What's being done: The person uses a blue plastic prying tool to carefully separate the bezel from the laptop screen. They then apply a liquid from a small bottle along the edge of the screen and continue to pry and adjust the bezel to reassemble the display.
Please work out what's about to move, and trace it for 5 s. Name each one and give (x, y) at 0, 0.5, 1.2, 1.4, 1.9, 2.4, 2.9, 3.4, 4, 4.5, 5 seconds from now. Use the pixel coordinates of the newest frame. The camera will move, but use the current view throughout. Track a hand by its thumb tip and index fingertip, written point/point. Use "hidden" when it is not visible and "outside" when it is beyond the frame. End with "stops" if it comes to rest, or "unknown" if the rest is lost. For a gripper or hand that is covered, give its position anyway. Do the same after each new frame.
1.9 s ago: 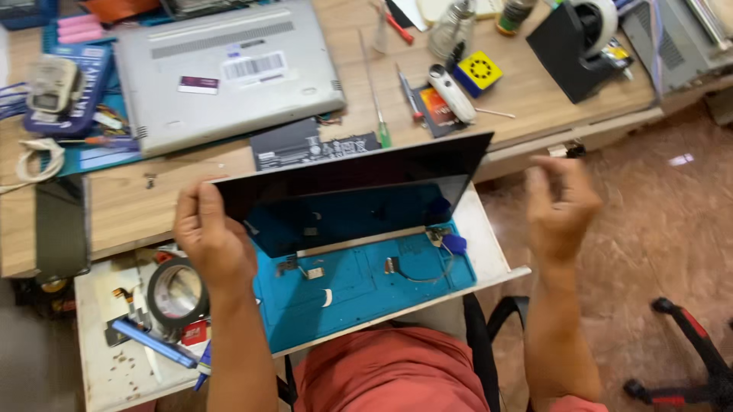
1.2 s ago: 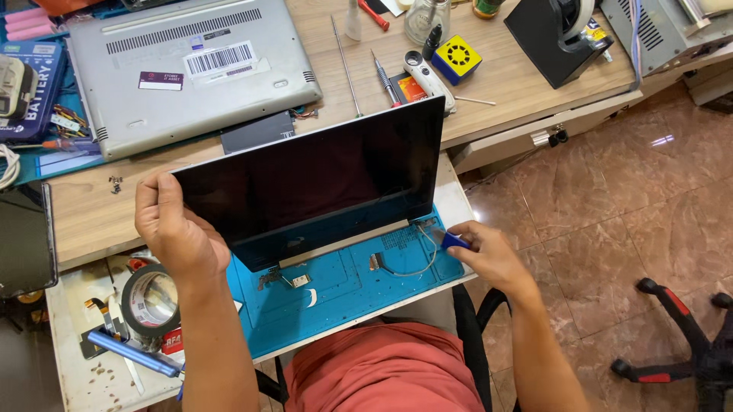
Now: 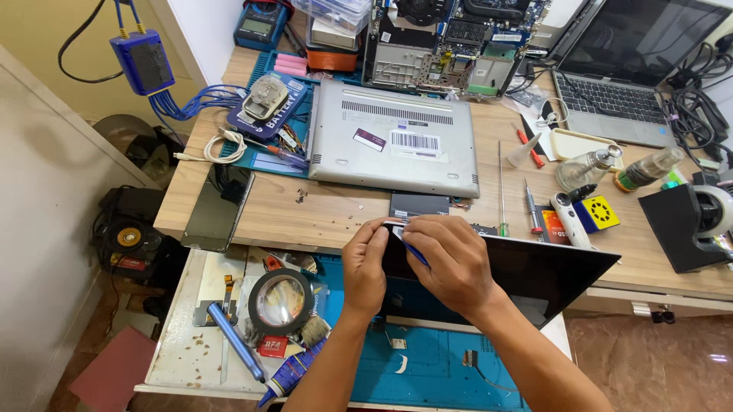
laptop display assembly: (487, 280) (488, 282) (492, 286) (487, 283) (472, 273) (482, 276) (504, 282) (518, 287) (533, 297) (552, 316) (540, 310)
blue plastic prying tool: (412, 248) (413, 251) (414, 255) (409, 262) (396, 403) (436, 400) (665, 319) (655, 304) (674, 330) (635, 335) (602, 316)
left hand: (378, 227)/(397, 219) (377, 228)/(398, 221) (378, 230)/(398, 223) (378, 224)/(391, 215) (382, 215)/(395, 208) (384, 212)/(395, 211) (432, 204)/(437, 220) (468, 224)/(446, 232) (501, 279)/(492, 269) (522, 308)/(514, 297) (521, 308)/(512, 299)
right hand: (401, 237)/(400, 234) (396, 240)/(400, 237) (402, 242)/(401, 240) (406, 247)/(405, 248) (375, 393)/(378, 392) (418, 388)/(413, 380) (637, 303)/(644, 298) (622, 296)/(638, 278) (638, 313)/(659, 298) (599, 329)/(603, 326) (577, 319)/(579, 315)

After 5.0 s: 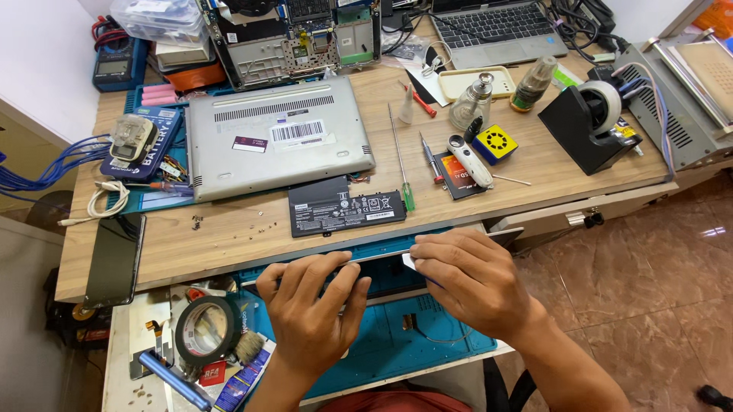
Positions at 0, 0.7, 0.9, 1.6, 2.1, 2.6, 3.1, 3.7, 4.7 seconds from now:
laptop display assembly: (384, 272) (383, 276) (386, 276) (389, 278) stops
blue plastic prying tool: (415, 264) (406, 264) (407, 263) (415, 256) (426, 236) (429, 238) (451, 245) (452, 251) (462, 235)
left hand: (368, 277)/(359, 270) (369, 265)/(366, 250) (372, 257)/(367, 255) (371, 256)/(366, 254) (390, 262)/(396, 266) (409, 265)/(402, 264) (419, 268)/(406, 263) (425, 265)/(412, 257) (436, 273)/(417, 259)
right hand: (420, 270)/(416, 267) (411, 272)/(412, 277) (412, 274)/(411, 275) (420, 252)/(414, 255) (417, 246)/(415, 244) (419, 248)/(415, 244) (438, 250)/(436, 250) (448, 251)/(440, 249) (455, 243)/(453, 241)

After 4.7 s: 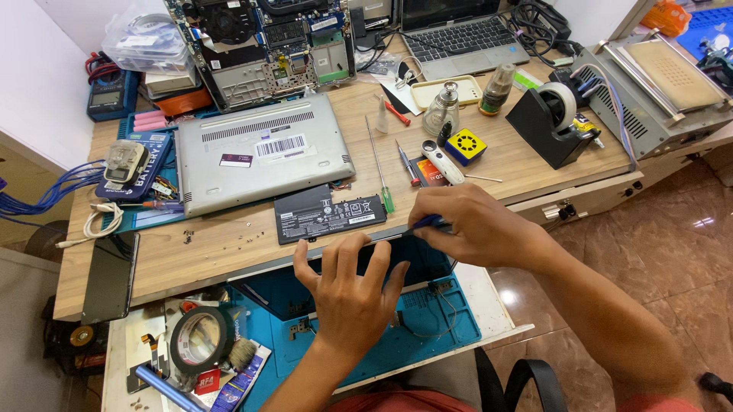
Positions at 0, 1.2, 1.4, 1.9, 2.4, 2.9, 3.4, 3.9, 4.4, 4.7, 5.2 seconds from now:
blue plastic prying tool: (425, 223) (410, 239) (417, 237) (411, 239) (415, 236) (415, 234) (424, 229) (432, 214) (433, 207) (461, 202) (452, 233)
left hand: (405, 260)/(386, 247) (412, 255)/(394, 244) (415, 260)/(395, 246) (416, 253)/(398, 243) (412, 257)/(396, 240) (416, 257)/(395, 237) (417, 262)/(396, 241) (428, 267)/(407, 243) (428, 253)/(410, 238) stops
right hand: (420, 231)/(418, 229) (429, 236)/(420, 243) (426, 238)/(413, 239) (423, 247)/(415, 239) (420, 242)/(418, 237) (424, 232)/(417, 233) (428, 226)/(418, 231) (423, 226)/(414, 231) (421, 225)/(410, 229) (448, 213)/(438, 212) (453, 232)/(448, 237)

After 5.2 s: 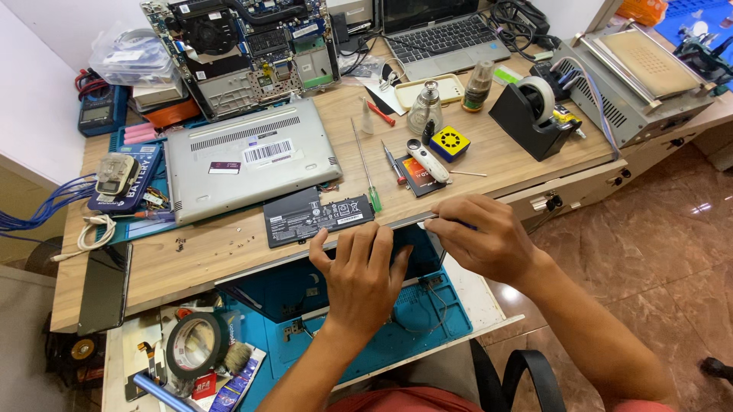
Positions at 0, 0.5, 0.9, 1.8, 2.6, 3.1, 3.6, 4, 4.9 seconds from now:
laptop display assembly: (347, 265) (349, 268) (344, 271) (349, 265) (349, 263) (351, 277) (344, 219) (357, 251) (359, 262)
blue plastic prying tool: (428, 225) (428, 225) (435, 201) (432, 191) (456, 185) (458, 235) (460, 276) (470, 255) (415, 221)
left hand: (408, 246)/(390, 231) (411, 249)/(391, 232) (400, 241)/(393, 232) (406, 226)/(412, 221) (411, 223)/(408, 216) (410, 227)/(403, 223) (228, 198)/(233, 198) (249, 266)/(258, 266) (323, 317)/(311, 304)
right hand: (430, 225)/(425, 230) (430, 215)/(429, 224) (427, 208)/(419, 220) (424, 205)/(406, 208) (433, 197)/(423, 195) (461, 251)/(457, 238) (470, 241)/(437, 230) (446, 250)/(438, 244) (399, 232)/(390, 217)

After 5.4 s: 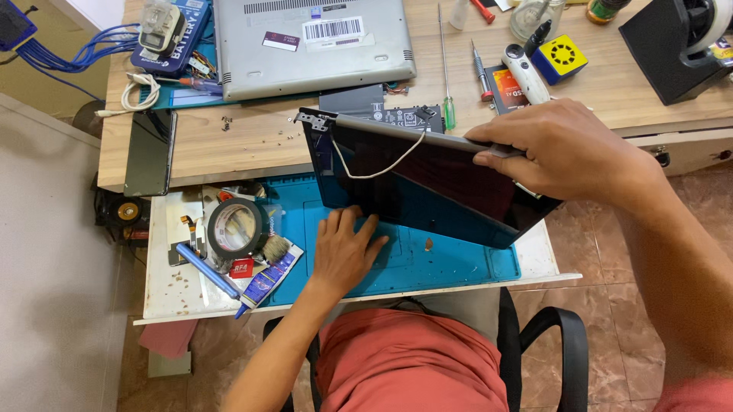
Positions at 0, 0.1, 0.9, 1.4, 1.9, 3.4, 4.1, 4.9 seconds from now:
laptop display assembly: (424, 177) (424, 177) (441, 170) (432, 169) (434, 169) (432, 167) (414, 170) (401, 130)
blue plastic prying tool: (504, 150) (505, 148) (405, 198) (361, 219) hidden (429, 248) (529, 268) (503, 184)
left hand: (384, 236)/(375, 217) (386, 237)/(376, 221) (318, 154)/(327, 151) (314, 153)/(325, 162) (316, 160)/(330, 160) (315, 162)/(328, 164) (276, 168)/(291, 151) (365, 249)/(383, 227)
right hand: (482, 161)/(471, 140) (482, 160)/(470, 137) (432, 242)/(414, 237) (368, 220)/(362, 219) (359, 212)/(349, 212) (421, 253)/(417, 251) (571, 259)/(526, 226) (480, 167)/(471, 176)

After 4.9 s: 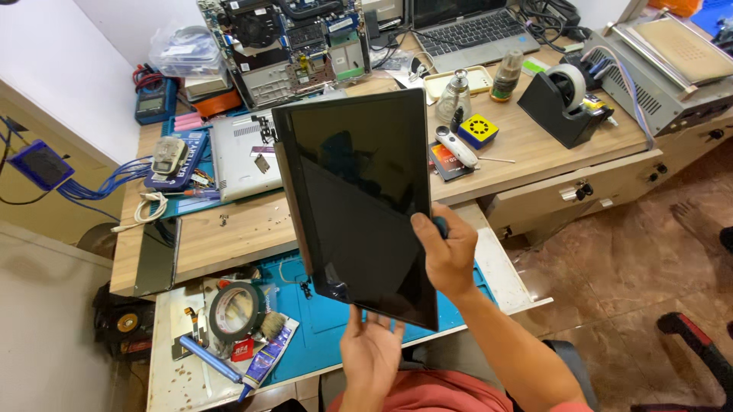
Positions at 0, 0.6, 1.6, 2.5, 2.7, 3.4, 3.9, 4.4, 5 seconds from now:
laptop display assembly: (361, 200) (379, 256) (375, 311) (318, 308) (316, 308) (349, 247) (362, 252) stops
blue plastic prying tool: (440, 225) (463, 221) hidden (434, 252) (440, 249) hidden hidden hidden hidden
left hand: (351, 305)/(365, 284) (281, 314)/(307, 305) (315, 321)/(311, 295) (263, 343)/(249, 328) (263, 344)/(251, 328) (337, 308)/(319, 288) (371, 270)/(370, 254) (403, 215)/(401, 207) (412, 221)/(403, 204)
right hand: (419, 216)/(417, 224) (447, 222)/(442, 222) (424, 249)/(418, 234) (423, 260)/(426, 243) (428, 252)/(426, 238) (451, 199)/(445, 196) (464, 206)/(454, 209) (470, 223)/(462, 230) (470, 226)/(462, 235)

